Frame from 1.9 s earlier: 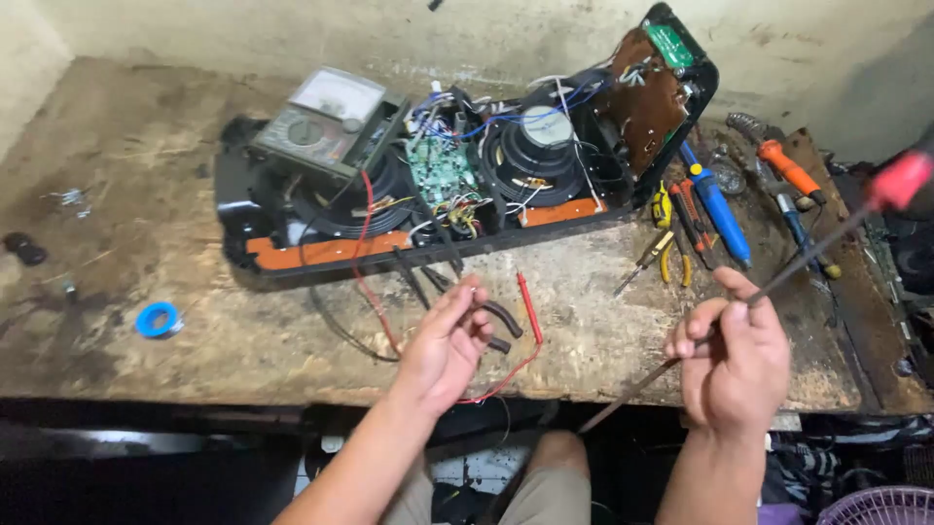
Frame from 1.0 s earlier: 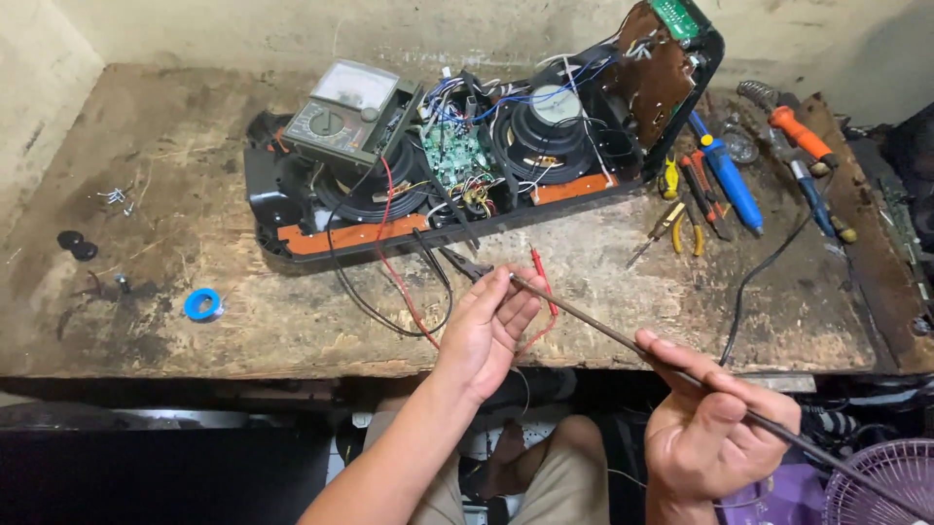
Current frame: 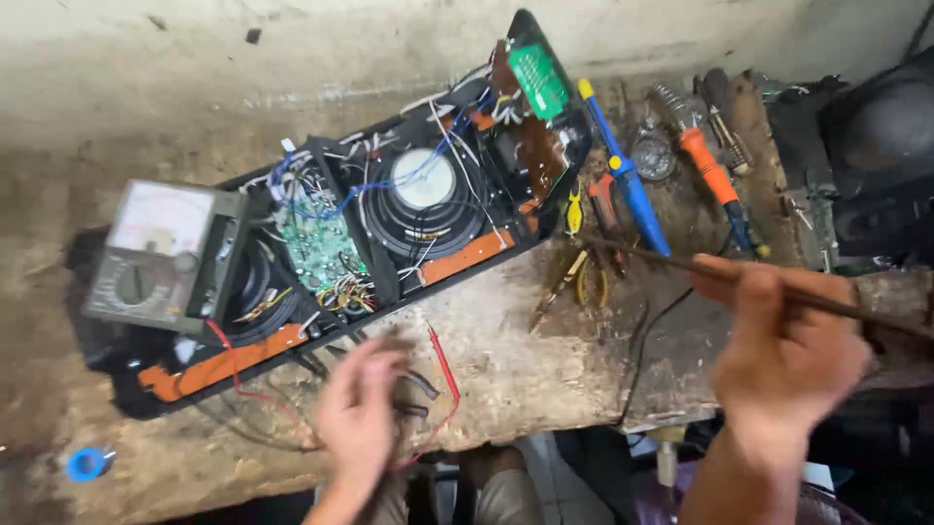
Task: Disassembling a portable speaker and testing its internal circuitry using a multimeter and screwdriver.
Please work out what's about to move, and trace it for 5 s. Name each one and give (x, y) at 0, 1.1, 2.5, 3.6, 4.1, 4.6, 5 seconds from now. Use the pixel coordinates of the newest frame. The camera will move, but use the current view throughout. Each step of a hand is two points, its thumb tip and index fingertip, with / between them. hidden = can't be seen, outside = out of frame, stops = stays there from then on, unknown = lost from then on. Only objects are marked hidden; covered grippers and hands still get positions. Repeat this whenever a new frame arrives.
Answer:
long screwdriver with red and black handle: (781, 293) (681, 216) (687, 225) (720, 251) (715, 230) (714, 255) (639, 238)
left hand: (378, 363)/(381, 343) (200, 443)/(213, 439) (192, 447)/(204, 443) (596, 220)/(614, 226) (595, 213)/(619, 212) (596, 222)/(616, 222) (550, 240)/(536, 261)
right hand: (764, 259)/(711, 268) (598, 203)/(595, 207) (598, 201)/(608, 224) (647, 239)/(656, 224) (644, 210)/(651, 241) (860, 383)/outside (877, 231)/(854, 215)

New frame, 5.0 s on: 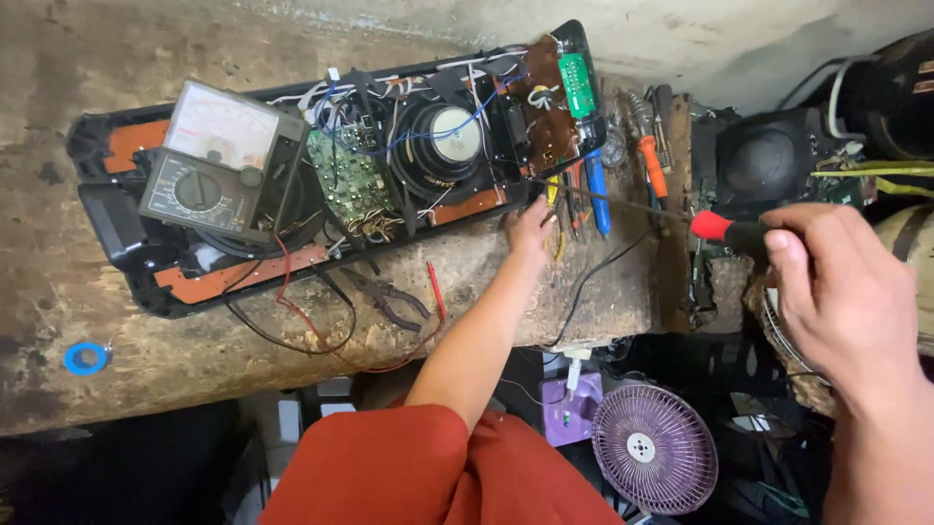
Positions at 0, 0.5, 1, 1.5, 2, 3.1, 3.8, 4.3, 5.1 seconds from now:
long screwdriver with red and black handle: (664, 213) (678, 201) (688, 203) (687, 195) (683, 195) (682, 182) (673, 169) (663, 162) (677, 157)
left hand: (544, 196)/(520, 210) (537, 193)/(544, 204) (535, 198)/(537, 201) (532, 198)/(540, 202) (511, 215)/(526, 204) (507, 210)/(527, 203) (509, 214)/(524, 202) stops
right hand: (784, 230)/(774, 221) (788, 231)/(808, 199) (814, 187)/(833, 216) (804, 215)/(831, 184) (794, 179)/(818, 195) (797, 161)/(809, 173) (774, 138)/(796, 142) (773, 111)/(810, 144) (781, 108)/(818, 126)

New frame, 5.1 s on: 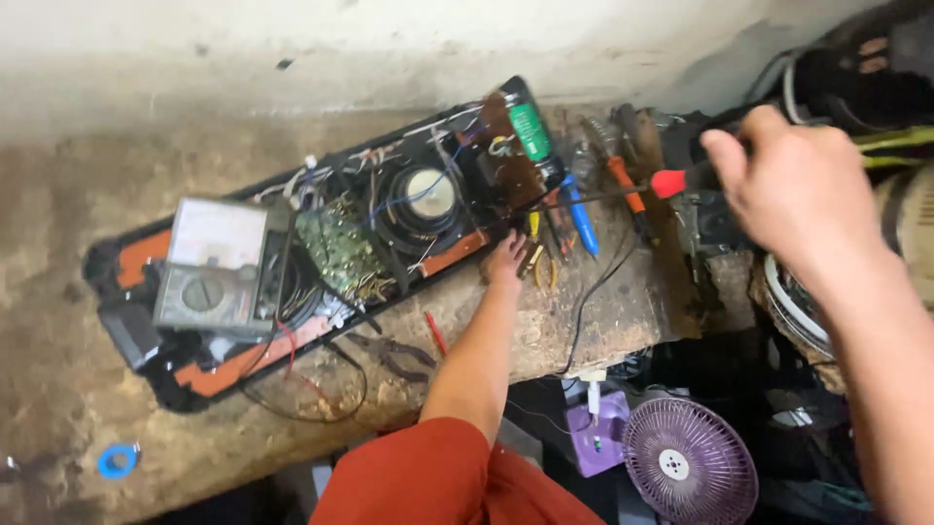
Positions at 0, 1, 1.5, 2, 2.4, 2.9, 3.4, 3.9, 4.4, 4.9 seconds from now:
right hand: (712, 136)/(751, 145) (722, 168)/(727, 142) (704, 163)/(730, 124) (715, 127)/(747, 149) (731, 176)/(738, 144) (704, 137)/(741, 154) (702, 178)/(709, 149) (699, 148)/(717, 149) (699, 154)/(722, 151) (688, 174)/(720, 156)

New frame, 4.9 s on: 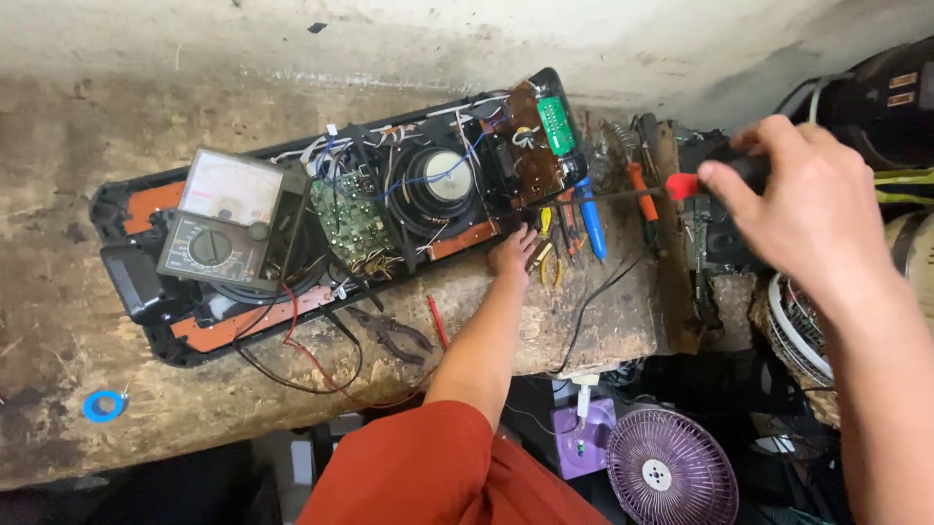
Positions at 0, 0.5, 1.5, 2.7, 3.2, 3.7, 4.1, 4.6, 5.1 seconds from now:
long screwdriver with red and black handle: (642, 193) (760, 297) (568, 231) (571, 239) (591, 236) (618, 232) (647, 228) (530, 240) (497, 222)
left hand: (511, 241)/(523, 227) (539, 204)/(540, 220) (543, 203)/(543, 215) (500, 311)/(499, 305) (5, 341)/outside outside outside (318, 106)/(328, 108) (348, 108)/(361, 110)
right hand: (713, 168)/(746, 152) (820, 359)/(835, 342) (620, 152)/(619, 125) (577, 292)/(590, 279) unknown

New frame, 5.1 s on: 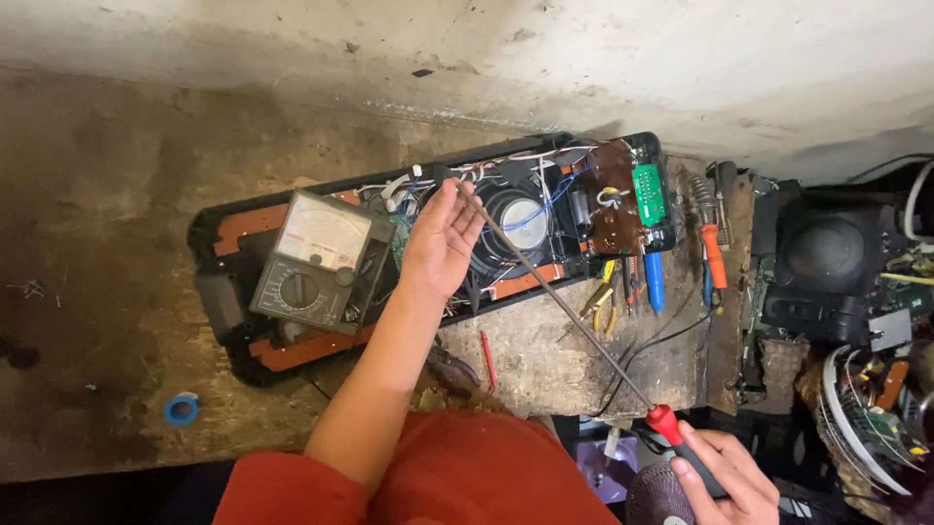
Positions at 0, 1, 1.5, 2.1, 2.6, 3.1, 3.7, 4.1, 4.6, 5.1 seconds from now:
long screwdriver with red and black handle: (579, 321) (728, 298) (735, 210) (744, 89) (723, 95) (711, 95) (718, 94) (717, 95) (692, 94) (685, 92)
small silver screw: (458, 182) (528, 182) hidden hidden hidden hidden hidden hidden hidden hidden
left hand: (448, 186)/(457, 185) (519, 176)/(530, 175) (570, 202)/(556, 172) (555, 212)/(574, 168) (564, 214)/(574, 183) (563, 216)/(572, 193) stops
right hand: (676, 457)/(681, 424) (925, 431)/(926, 417) unknown

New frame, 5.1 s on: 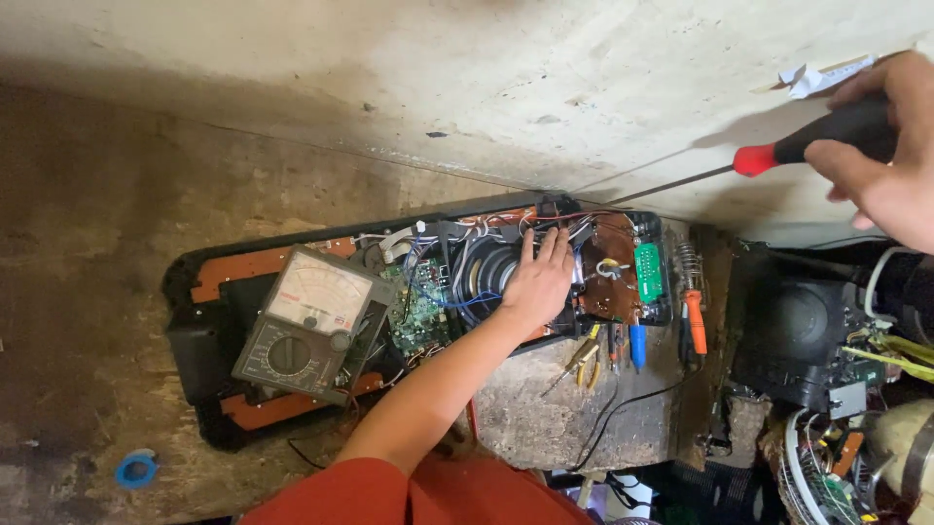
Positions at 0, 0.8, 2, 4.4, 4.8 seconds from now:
long screwdriver with red and black handle: (698, 178) (711, 192) (717, 198) (730, 206) (733, 213)
right hand: (810, 137)/(842, 108) (827, 144)/(841, 144) (843, 160)/(861, 153) (806, 111)/(798, 188) (825, 139)/(813, 159)

